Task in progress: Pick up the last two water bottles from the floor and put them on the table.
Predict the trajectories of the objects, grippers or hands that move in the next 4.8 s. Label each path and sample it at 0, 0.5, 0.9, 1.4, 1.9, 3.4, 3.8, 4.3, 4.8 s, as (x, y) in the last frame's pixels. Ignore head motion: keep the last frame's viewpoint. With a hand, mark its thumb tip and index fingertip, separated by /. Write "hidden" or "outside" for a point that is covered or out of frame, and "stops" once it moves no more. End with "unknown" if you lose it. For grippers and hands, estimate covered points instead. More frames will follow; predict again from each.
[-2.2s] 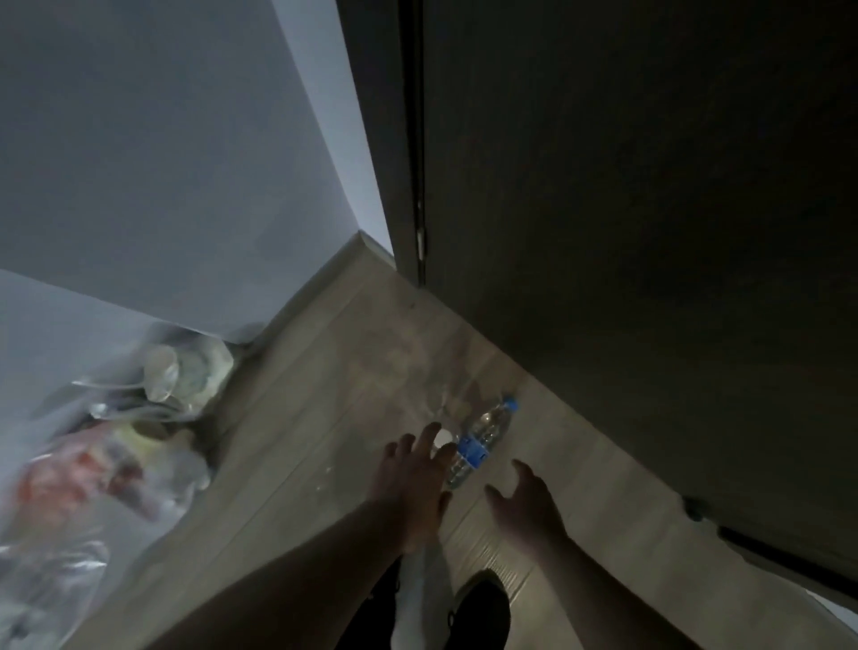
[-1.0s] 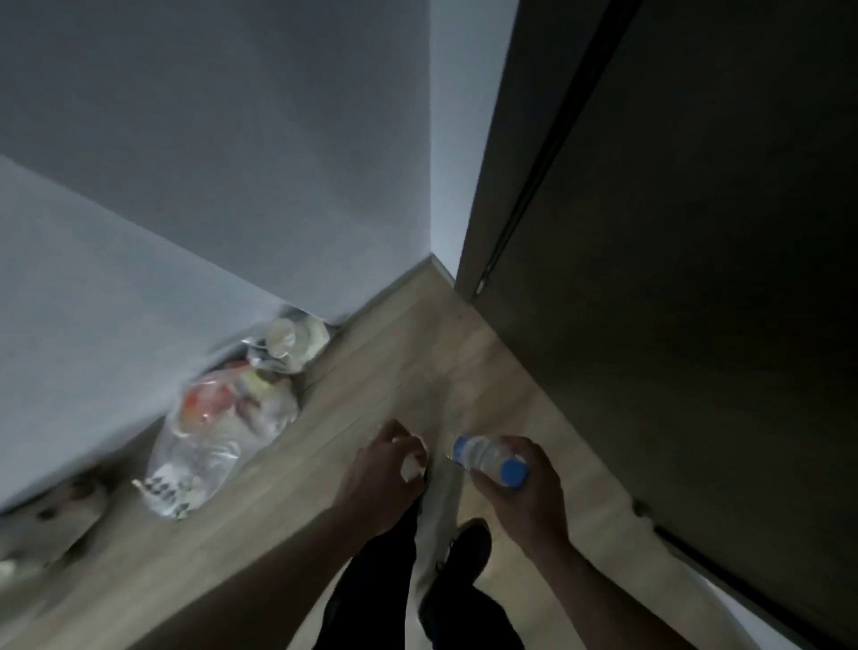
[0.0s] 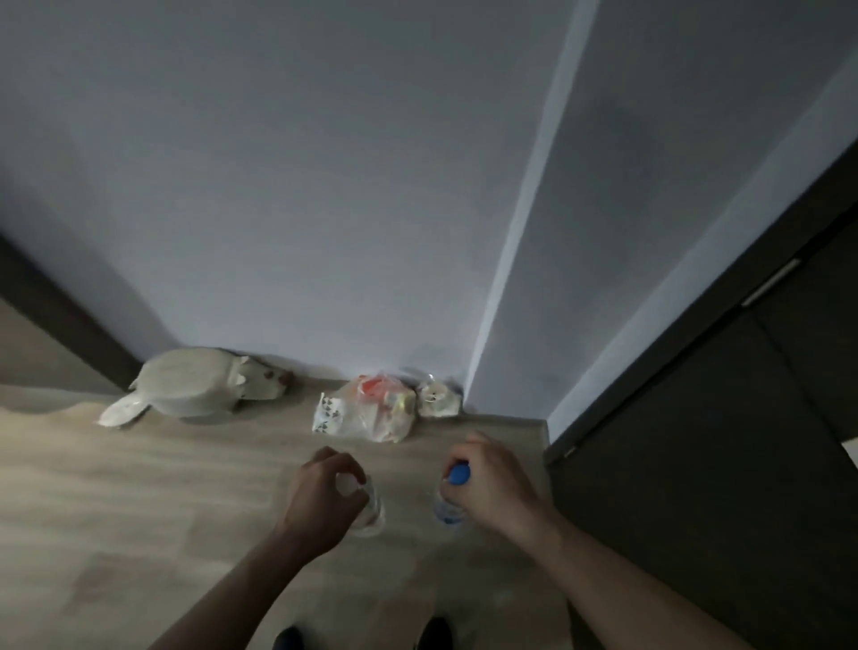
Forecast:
white-capped water bottle: (362, 507) outside outside outside outside outside outside outside outside
blue-capped water bottle: (452, 496) (112, 523) outside outside outside outside outside outside outside
left hand: (364, 499)/(366, 488) outside outside outside outside outside outside outside outside
right hand: (447, 487)/(451, 480) (79, 506)/(82, 499) outside outside outside outside outside outside outside

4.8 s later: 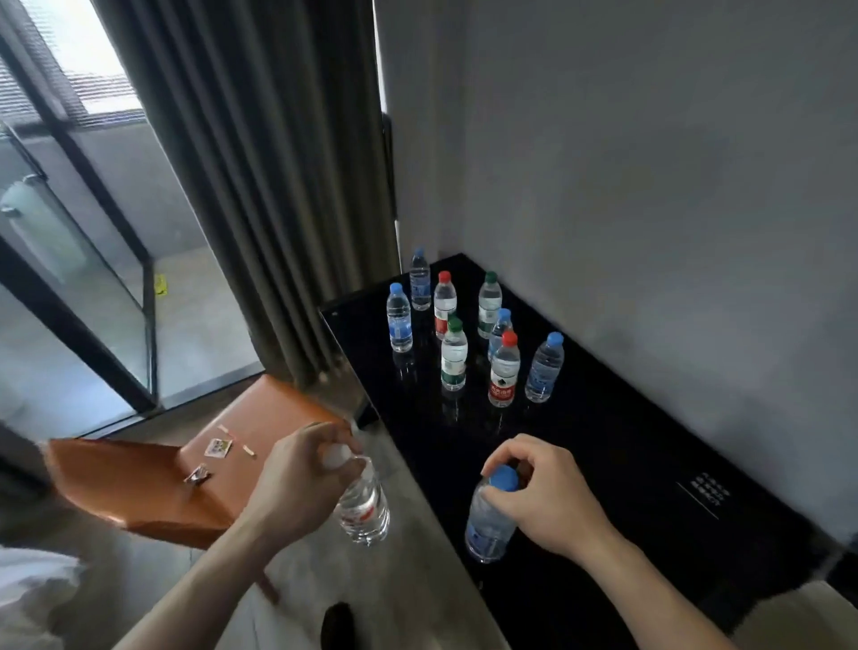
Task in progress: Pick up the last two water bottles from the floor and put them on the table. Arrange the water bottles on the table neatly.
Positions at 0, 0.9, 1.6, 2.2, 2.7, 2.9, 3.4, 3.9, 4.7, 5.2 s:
white-capped water bottle: (357, 496) (397, 367) (419, 362) (414, 361) (414, 361) (414, 361) (414, 361) (414, 361) hidden hidden
blue-capped water bottle: (492, 516) (484, 423) (481, 421) (473, 428) (473, 428) hidden hidden hidden hidden hidden
blue-capped water bottle: (420, 280) (420, 280) (420, 280) (420, 280) (420, 280) (420, 280) (423, 279) (424, 281) (464, 249) (472, 250)
blue-capped water bottle: (399, 319) (399, 319) (399, 319) (399, 319) (399, 319) (398, 321) (404, 312) (403, 302) (460, 261) (471, 270)
left hand: (362, 467)/(359, 460) (395, 321)/(397, 318) (421, 324)/(425, 323) (406, 282)/(414, 276) (409, 234)/(416, 226) (416, 243)/(421, 240) (420, 238)/(419, 238) (422, 242)/(421, 241) (462, 215)/(462, 213) (473, 216)/(474, 215)
right hand: (488, 494)/(488, 482) (460, 358)/(459, 344) (464, 362)/(467, 345) (453, 328)/(466, 316) (396, 265)/(404, 256) (394, 277)/(395, 270) (397, 266)/(413, 271) (395, 262)/(407, 258) (454, 225)/(467, 228) (467, 238)/(477, 239)

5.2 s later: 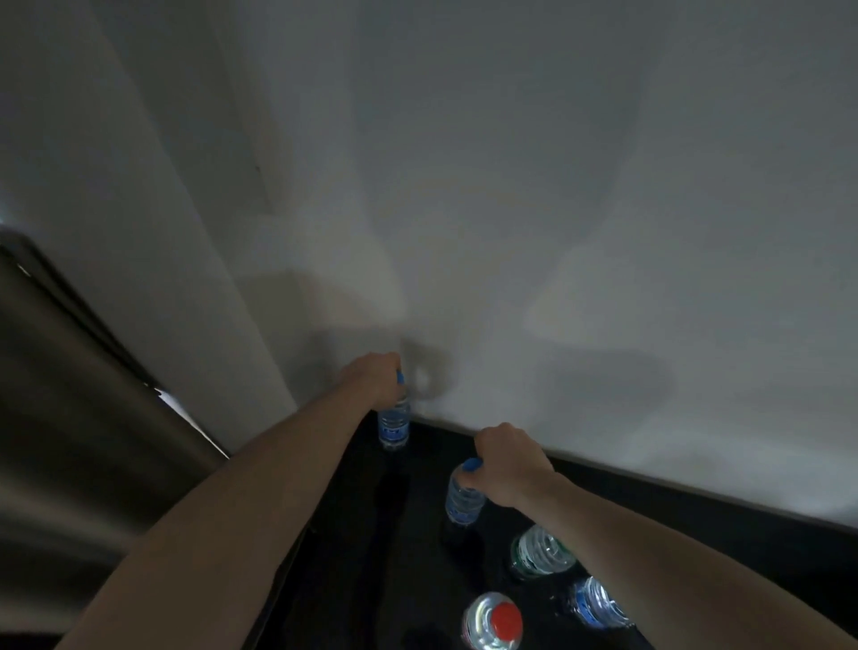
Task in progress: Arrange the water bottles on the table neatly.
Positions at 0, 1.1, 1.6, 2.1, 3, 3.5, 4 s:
blue-capped water bottle: (393, 414) (395, 414) (400, 413) (398, 413) (398, 408) (396, 407) (389, 394)
blue-capped water bottle: (466, 493) (433, 422) (427, 413) (428, 409) (442, 411) stops
left hand: (400, 386)/(393, 378) (408, 390)/(401, 379) (411, 383)/(409, 375) (406, 372)/(399, 362) (400, 381)/(401, 374) (398, 393)/(403, 376) (492, 579)/(502, 542)
right hand: (458, 468)/(486, 467) (435, 395)/(450, 393) (425, 390)/(442, 386) (424, 388)/(439, 377) (600, 512)/(579, 485) (614, 587)/(594, 554) (625, 613)/(607, 561)

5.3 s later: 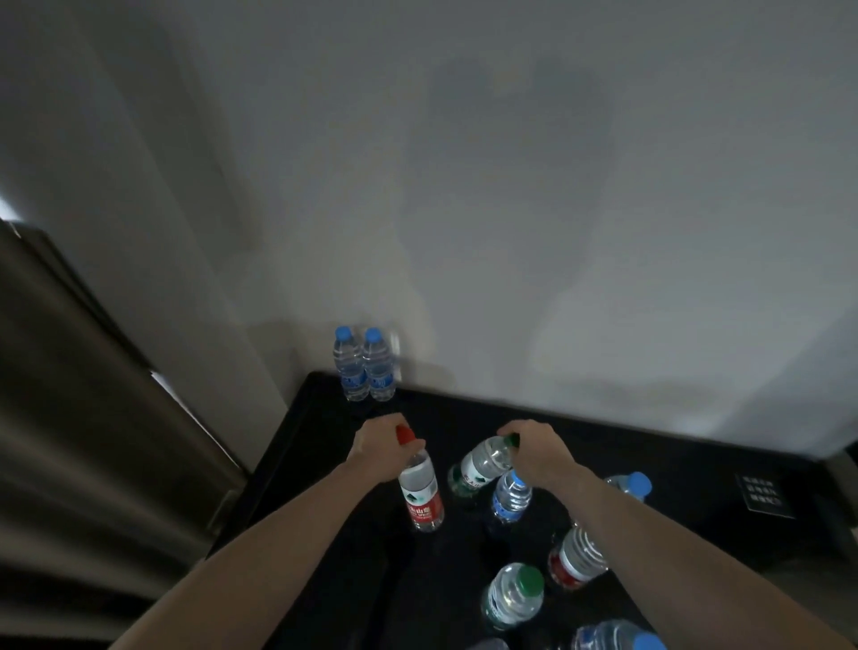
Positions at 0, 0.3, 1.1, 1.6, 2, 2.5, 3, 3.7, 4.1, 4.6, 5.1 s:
red-capped water bottle: (418, 482) (416, 465) (408, 375) (403, 376) (401, 372) (401, 372) (403, 374) (405, 369) (407, 369) (407, 360) (407, 360)
green-capped water bottle: (483, 464) (473, 461) (470, 454) (466, 452) (467, 451) (464, 448) (454, 423) (427, 370) (431, 370) (441, 377) (441, 377)
left hand: (423, 439)/(410, 430) (424, 424)/(417, 418) (405, 349)/(406, 346) (405, 353)/(404, 338) (378, 341)/(383, 335) (375, 345)/(380, 336) (399, 346)/(401, 345) (395, 341)/(406, 336) (396, 342)/(408, 335) (412, 427)/(418, 405) (504, 585)/(507, 543)
right hand: (515, 447)/(500, 433) (494, 440)/(484, 422) (484, 426)/(478, 409) (476, 425)/(471, 405) (480, 424)/(473, 405) (473, 423)/(467, 401) (459, 399)/(449, 383) (435, 346)/(429, 344) (434, 349)/(433, 338) (490, 430)/(480, 402) (588, 619)/(576, 576)

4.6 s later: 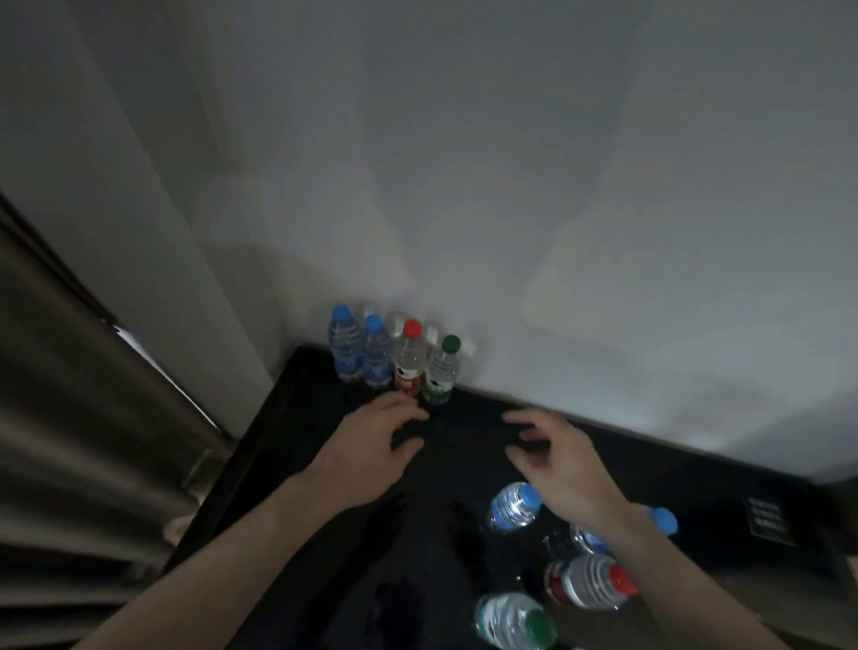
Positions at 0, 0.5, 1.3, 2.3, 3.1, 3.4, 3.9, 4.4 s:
white-capped water bottle: hidden outside outside outside (490, 458) (504, 424) (498, 393) (485, 389)
green-capped water bottle: (513, 622) (513, 622) (517, 631) (523, 599) (563, 415) (575, 418) (562, 425) (548, 438)
left hand: (421, 447)/(429, 421) outside/(527, 602) outside (452, 614)/(429, 599) (513, 421)/(499, 402) (527, 391)/(516, 371) (516, 368)/(509, 352) (502, 363)/(496, 350)
right hand: (511, 458)/(504, 425) outside outside/(540, 624) (533, 578)/(587, 600) (594, 372)/(634, 391) (595, 373)/(625, 384) (584, 388)/(606, 397) (565, 399)/(588, 409)

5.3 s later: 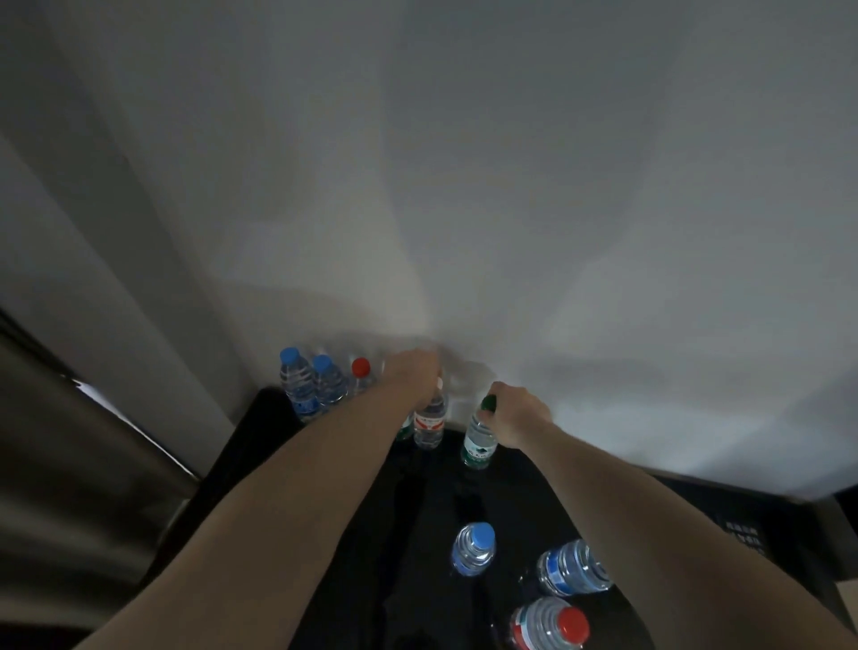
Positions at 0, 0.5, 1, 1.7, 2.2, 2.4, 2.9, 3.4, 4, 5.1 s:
green-capped water bottle: (481, 433) (461, 421) (461, 420) (479, 438) stops
red-capped water bottle: (548, 626) (548, 626) (548, 626) (548, 626) (548, 626) (548, 626) (548, 626) (546, 629) (543, 493) (498, 435)
blue-capped water bottle: (574, 568) (574, 568) (574, 568) (574, 568) (574, 568) (574, 568) (587, 575) (588, 568) (624, 545) (582, 478)
left hand: (432, 389)/(433, 379) (431, 386)/(431, 381) (427, 386)/(429, 382) (452, 627)/(452, 577) outside/(549, 627) outside/(565, 640) (510, 577)/(494, 516) outside/(572, 620) (589, 490)/(574, 475) (509, 409)/(510, 409)
right hand: (481, 408)/(492, 401) (463, 393)/(473, 387) (462, 393)/(473, 382) (583, 635)/(578, 601) outside outside (633, 594)/(614, 538) (648, 604)/(636, 566) (643, 525)/(651, 511) (598, 452)/(608, 447)

